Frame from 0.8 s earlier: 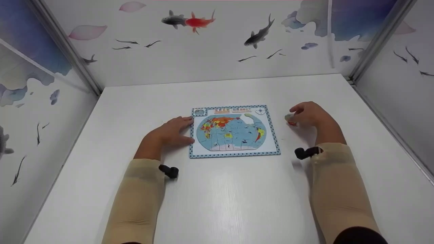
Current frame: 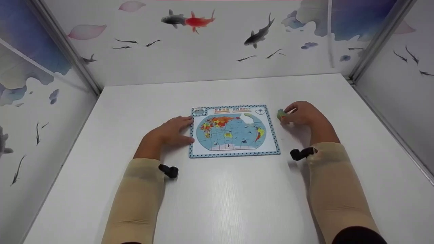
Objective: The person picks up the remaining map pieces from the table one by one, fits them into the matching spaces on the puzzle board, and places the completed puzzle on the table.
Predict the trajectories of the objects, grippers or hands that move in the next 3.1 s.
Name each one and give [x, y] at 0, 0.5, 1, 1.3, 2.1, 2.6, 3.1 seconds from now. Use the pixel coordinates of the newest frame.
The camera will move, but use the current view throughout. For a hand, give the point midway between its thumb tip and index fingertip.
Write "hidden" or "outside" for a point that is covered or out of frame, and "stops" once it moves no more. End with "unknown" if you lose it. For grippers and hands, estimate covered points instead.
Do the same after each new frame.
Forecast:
green and blue map puzzle piece: [281, 115] [269, 110] [251, 110] [245, 113] [245, 117] stops
right hand: [286, 119] [273, 113] [256, 113] [250, 114] [250, 120] stops

